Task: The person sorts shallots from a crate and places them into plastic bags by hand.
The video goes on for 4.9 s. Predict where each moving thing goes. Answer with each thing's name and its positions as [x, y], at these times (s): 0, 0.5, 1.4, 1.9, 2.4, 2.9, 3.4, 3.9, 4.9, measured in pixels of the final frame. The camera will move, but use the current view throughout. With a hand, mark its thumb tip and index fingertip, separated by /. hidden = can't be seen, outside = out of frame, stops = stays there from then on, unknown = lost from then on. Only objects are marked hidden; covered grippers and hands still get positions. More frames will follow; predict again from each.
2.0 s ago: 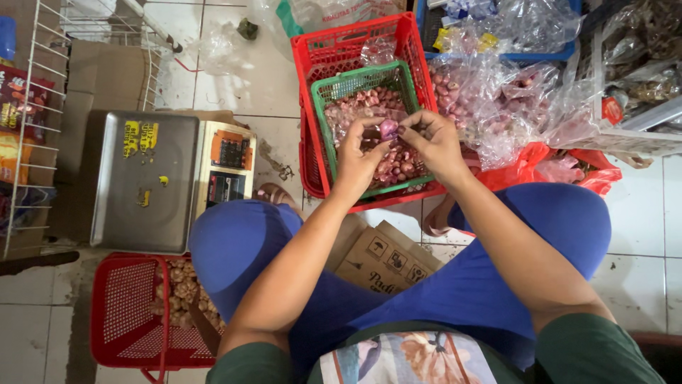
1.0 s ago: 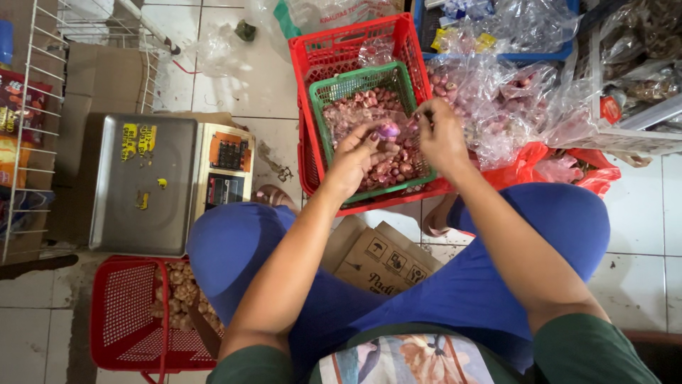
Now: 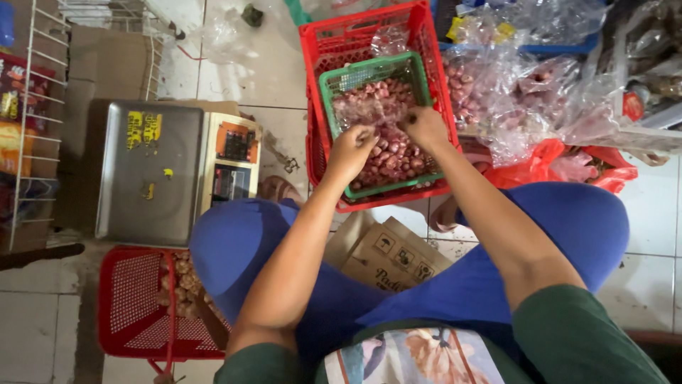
small clear plastic bag: [373, 115] [364, 129] [389, 117] [387, 124] [389, 117] [394, 105] [366, 104] [365, 116] [371, 133]
large purple shallot: [396, 118] [395, 120] hidden hidden [441, 137] [427, 128] [410, 118] [391, 106] hidden
left hand: [377, 136]/[373, 128] [357, 110]/[360, 105] [392, 125]/[389, 113] [364, 121]/[373, 115] [350, 118]/[369, 112] [375, 134]/[376, 109] [375, 117]/[374, 112] [361, 109]/[366, 111] [357, 110]/[359, 110]
right hand: [398, 124]/[406, 120] [372, 125]/[379, 110] [409, 118]/[410, 115] [413, 128]/[406, 121] [448, 113]/[434, 104] [420, 114]/[419, 109] [402, 103]/[403, 102] [382, 116]/[379, 94] [404, 112]/[399, 99]

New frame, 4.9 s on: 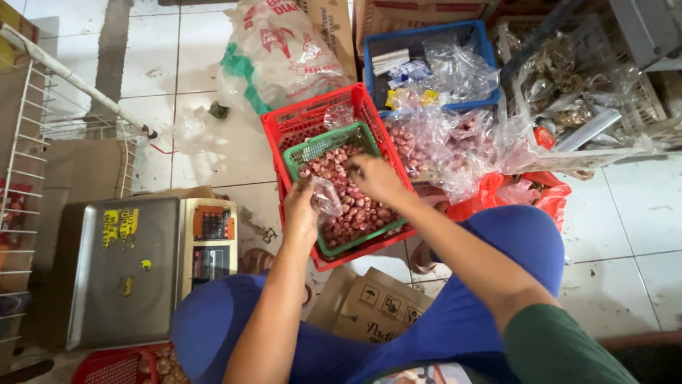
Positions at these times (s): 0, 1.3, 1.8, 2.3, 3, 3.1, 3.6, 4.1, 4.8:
small clear plastic bag: [325, 197] [312, 190] [312, 191] [315, 188] [312, 191] [313, 191] [324, 200] [325, 196] [314, 195]
left hand: [310, 180]/[312, 180] [297, 181]/[297, 180] [297, 181]/[296, 181] [300, 176]/[300, 174] [298, 179]/[297, 177] [298, 179]/[298, 178] [316, 189]/[317, 185] [306, 190]/[307, 187] [298, 188]/[301, 186]
right hand: [351, 175]/[344, 165] [363, 180]/[363, 184] [370, 205]/[369, 199] [365, 186]/[361, 185] [349, 188]/[353, 190] [346, 172]/[345, 174] [329, 201]/[321, 186] [339, 184]/[320, 177] [371, 182]/[368, 179]

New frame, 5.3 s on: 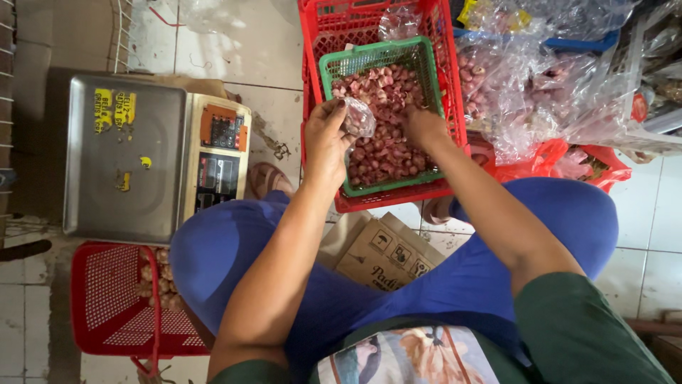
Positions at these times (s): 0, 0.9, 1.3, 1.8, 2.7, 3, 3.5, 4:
small clear plastic bag: [358, 118] [370, 125] [368, 121] [363, 117] [332, 96] [335, 95] [339, 99] [341, 99]
left hand: [343, 104]/[343, 105] [354, 111]/[356, 108] [348, 109]/[350, 103] [353, 109]/[354, 108] [314, 94]/[316, 99] [319, 95]/[319, 103] [322, 96]/[324, 100] [323, 96]/[326, 98]
right hand: [401, 119]/[408, 116] [394, 72]/[398, 83] [380, 95]/[375, 103] [377, 102]/[373, 101] [378, 148]/[374, 138] [401, 126]/[400, 124] [369, 145]/[360, 126] [371, 126]/[367, 123]

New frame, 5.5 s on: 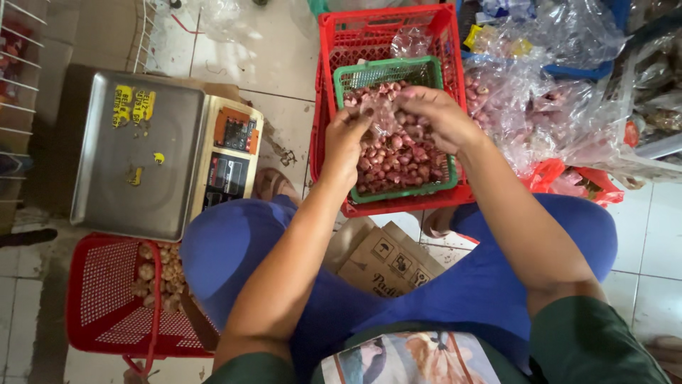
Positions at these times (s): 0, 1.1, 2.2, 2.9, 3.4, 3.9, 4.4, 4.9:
small clear plastic bag: [382, 115] [390, 141] [363, 108] [367, 112] [368, 112] [367, 112] [369, 113] [375, 123]
left hand: [370, 115]/[369, 117] [380, 124]/[381, 121] [348, 108]/[345, 107] [353, 111]/[350, 109] [354, 110]/[350, 108] [354, 109]/[351, 109] [355, 113]/[352, 110] [357, 117]/[355, 113]
right hand: [400, 108]/[395, 105] [397, 111]/[399, 125] [401, 117]/[398, 118] [401, 129]/[401, 126] [407, 116]/[400, 106] [409, 112]/[406, 118] [429, 111]/[427, 129] [414, 130]/[397, 114]

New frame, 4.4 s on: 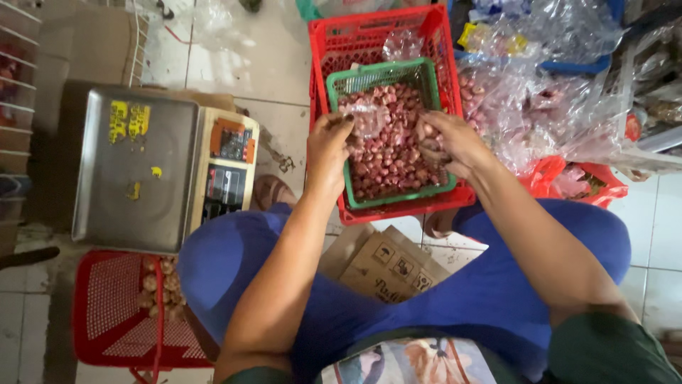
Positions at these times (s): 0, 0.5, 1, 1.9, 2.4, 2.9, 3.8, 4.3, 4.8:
small clear plastic bag: [364, 119] [370, 130] [380, 135] [383, 152] [389, 141] [344, 98] [333, 88] [344, 93] [357, 102]
left hand: [350, 120]/[347, 117] [352, 124]/[350, 120] [360, 125]/[357, 120] [375, 137]/[378, 133] [378, 138]/[377, 130] [323, 97]/[321, 94] [319, 90]/[321, 89] [328, 91]/[329, 92] [341, 95]/[341, 94]
right hand: [425, 114]/[423, 133] [410, 136]/[391, 120] [401, 129]/[407, 139] [386, 128]/[389, 109] [400, 117]/[401, 105] [386, 167]/[390, 139] [394, 118]/[384, 103] [390, 171]/[406, 141] [402, 140]/[403, 139]

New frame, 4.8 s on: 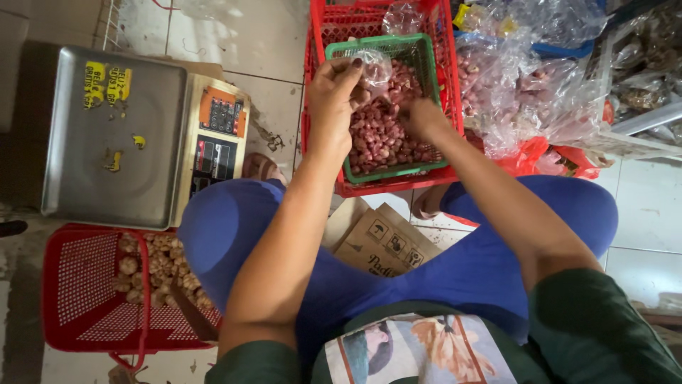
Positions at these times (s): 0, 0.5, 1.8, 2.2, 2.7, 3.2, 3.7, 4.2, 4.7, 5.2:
small clear plastic bag: [372, 73] [373, 76] [387, 83] [410, 119] [415, 131] [407, 132] [400, 140] [403, 132] stops
pink shallot: hidden hidden [430, 92] [442, 81] [416, 107] [405, 103] [400, 110] [405, 112] [393, 100] [391, 126]
left hand: [357, 65]/[355, 64] [359, 66]/[357, 66] [373, 78]/[370, 77] [392, 112]/[390, 107] [409, 116]/[418, 86] [409, 105]/[416, 98] [382, 104]/[391, 104] [381, 103]/[378, 80] [384, 101]/[390, 90] [397, 111]/[397, 117]
right hand: [401, 121]/[402, 120] [398, 149]/[395, 141] [442, 98]/[431, 86] [446, 94]/[442, 73] [418, 109]/[413, 104] [418, 109]/[409, 118] [396, 119]/[400, 108] [396, 124]/[399, 106] [421, 106]/[415, 104] [424, 108]/[404, 98]

